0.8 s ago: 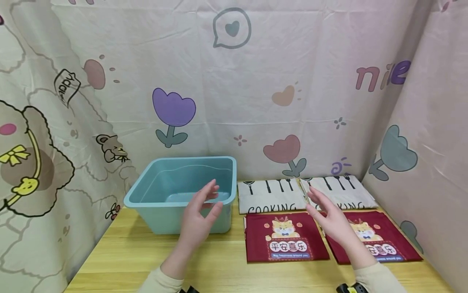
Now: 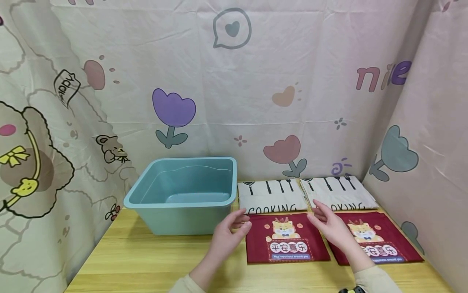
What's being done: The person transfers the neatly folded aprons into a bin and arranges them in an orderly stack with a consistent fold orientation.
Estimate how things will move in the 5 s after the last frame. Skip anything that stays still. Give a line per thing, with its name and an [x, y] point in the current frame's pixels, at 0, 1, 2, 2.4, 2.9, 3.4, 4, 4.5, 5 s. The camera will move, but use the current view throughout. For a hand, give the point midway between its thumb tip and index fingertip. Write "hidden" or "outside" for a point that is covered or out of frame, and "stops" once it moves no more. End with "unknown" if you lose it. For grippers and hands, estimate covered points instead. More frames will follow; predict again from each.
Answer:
red folded apron with cartoon print: [286, 238] [286, 238] [286, 238] [285, 237] [286, 237] [290, 233] [295, 225] [301, 215] [295, 205]
left hand: [245, 218] [244, 230] [241, 230] [241, 232] [244, 232] [246, 228] [249, 218] [252, 207] [245, 196]
right hand: [309, 210] [309, 225] [310, 225] [312, 224] [314, 224] [317, 221] [326, 212] [333, 203] [327, 192]

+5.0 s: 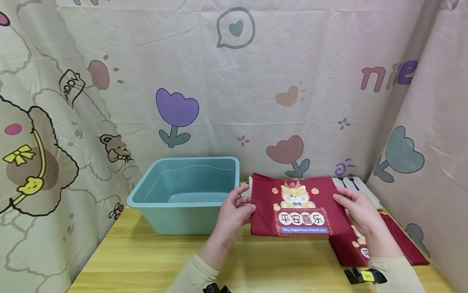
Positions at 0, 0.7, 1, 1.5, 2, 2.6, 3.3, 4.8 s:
red folded apron with cartoon print: [298, 206] [275, 189] [263, 186] [240, 181] [222, 176] [207, 175] [197, 176] [217, 201]
left hand: [247, 196] [222, 181] [209, 178] [187, 173] [172, 169] [159, 169] [150, 169] [162, 178]
right hand: [331, 193] [309, 176] [296, 174] [272, 170] [252, 165] [235, 164] [224, 164] [234, 173]

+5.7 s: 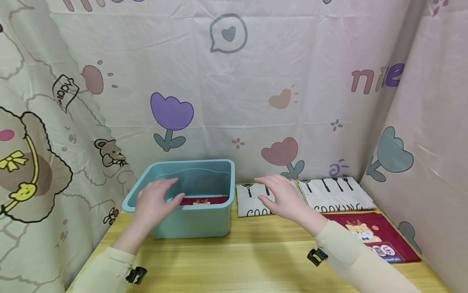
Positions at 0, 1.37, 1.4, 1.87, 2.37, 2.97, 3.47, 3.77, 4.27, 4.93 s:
red folded apron with cartoon print: [368, 237] [368, 237] [368, 237] [368, 237] [368, 237] [366, 238] [365, 238] [358, 239] [341, 239] [314, 241]
left hand: [174, 188] [212, 204] [213, 204] [228, 210] [242, 217] [258, 222] [271, 228] [271, 226] [268, 228] [257, 229]
right hand: [253, 190] [298, 205] [300, 206] [319, 213] [334, 224] [345, 235] [343, 236] [337, 236] [320, 236] [295, 240]

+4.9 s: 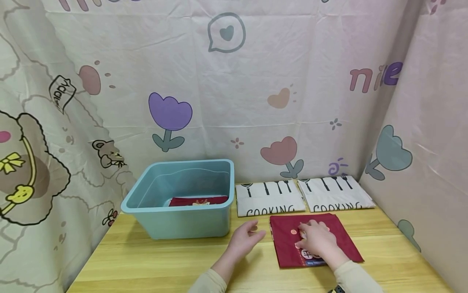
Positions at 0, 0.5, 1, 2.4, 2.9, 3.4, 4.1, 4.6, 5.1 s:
red folded apron with cartoon print: [314, 240] [308, 240] [307, 241] [309, 240] [309, 240] [308, 241] [305, 236] [303, 229] [305, 219]
left hand: [257, 229] [257, 229] [259, 230] [265, 232] [264, 231] [267, 236] [262, 230] [258, 222] [258, 212]
right hand: [295, 240] [291, 238] [311, 226] [337, 233] [338, 232] [336, 230] [334, 225] [333, 219] [336, 210]

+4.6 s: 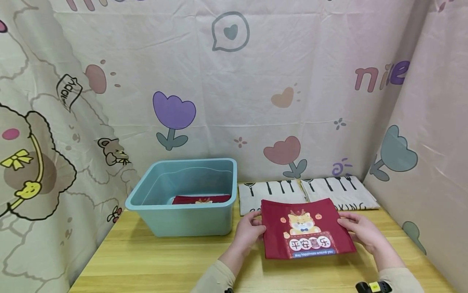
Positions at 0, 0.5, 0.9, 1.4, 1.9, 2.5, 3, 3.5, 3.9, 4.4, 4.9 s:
red folded apron with cartoon print: [305, 230] [308, 219] [307, 209] [297, 200] [278, 192] [253, 188] [235, 183] [218, 180] [207, 178] [196, 175] [190, 175]
left hand: [260, 221] [260, 212] [258, 201] [247, 191] [227, 183] [203, 179] [186, 176] [168, 172] [159, 172] [149, 168] [145, 168]
right hand: [336, 220] [339, 210] [340, 201] [331, 191] [314, 184] [290, 180] [272, 176] [254, 173] [242, 172] [231, 168] [224, 167]

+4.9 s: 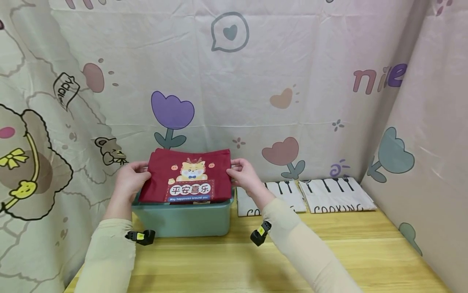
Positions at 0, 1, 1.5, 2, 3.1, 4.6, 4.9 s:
red folded apron with cartoon print: [188, 176] [195, 200] stops
white folded apron with COOKING print: [279, 196] [279, 196] [279, 196] [279, 196] [279, 196] [274, 203] [275, 206]
left hand: [142, 168] [137, 174] [146, 176] [156, 182] [177, 197] [228, 205] [240, 210]
right hand: [223, 168] [229, 167] [239, 174] [246, 184] [265, 200] [276, 216] [277, 220]

